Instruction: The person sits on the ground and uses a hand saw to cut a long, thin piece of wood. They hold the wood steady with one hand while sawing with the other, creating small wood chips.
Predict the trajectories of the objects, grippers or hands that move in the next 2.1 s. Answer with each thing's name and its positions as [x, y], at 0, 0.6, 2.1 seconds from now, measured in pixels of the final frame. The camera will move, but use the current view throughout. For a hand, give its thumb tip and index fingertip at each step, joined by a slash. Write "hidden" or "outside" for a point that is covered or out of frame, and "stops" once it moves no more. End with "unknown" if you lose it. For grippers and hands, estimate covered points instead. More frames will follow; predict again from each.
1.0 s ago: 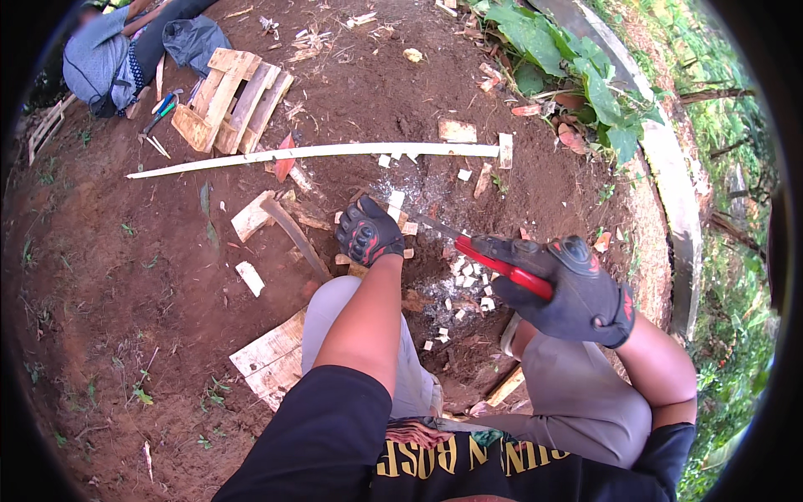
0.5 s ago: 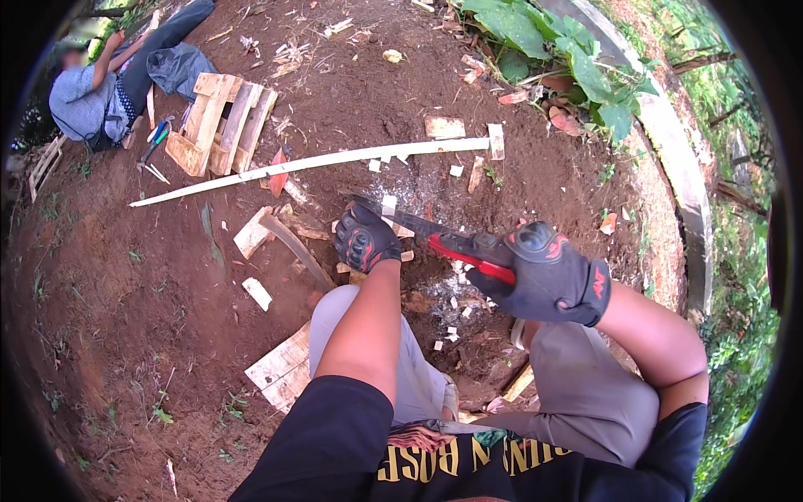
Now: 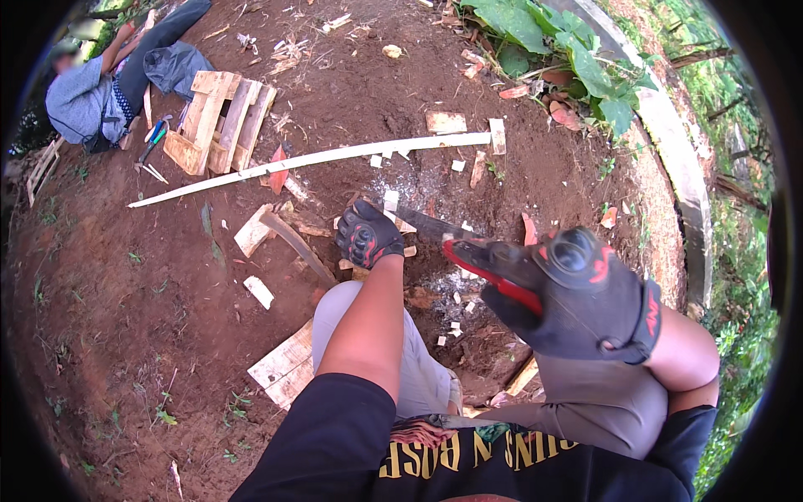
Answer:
hand saw with red handle: [454, 247] [456, 245] [551, 327]
left hand: [369, 200]/[362, 209] [366, 200]/[363, 211] [377, 184]/[367, 195]
right hand: [499, 290]/[473, 239] [504, 284]/[476, 237] [564, 328]/[560, 316]

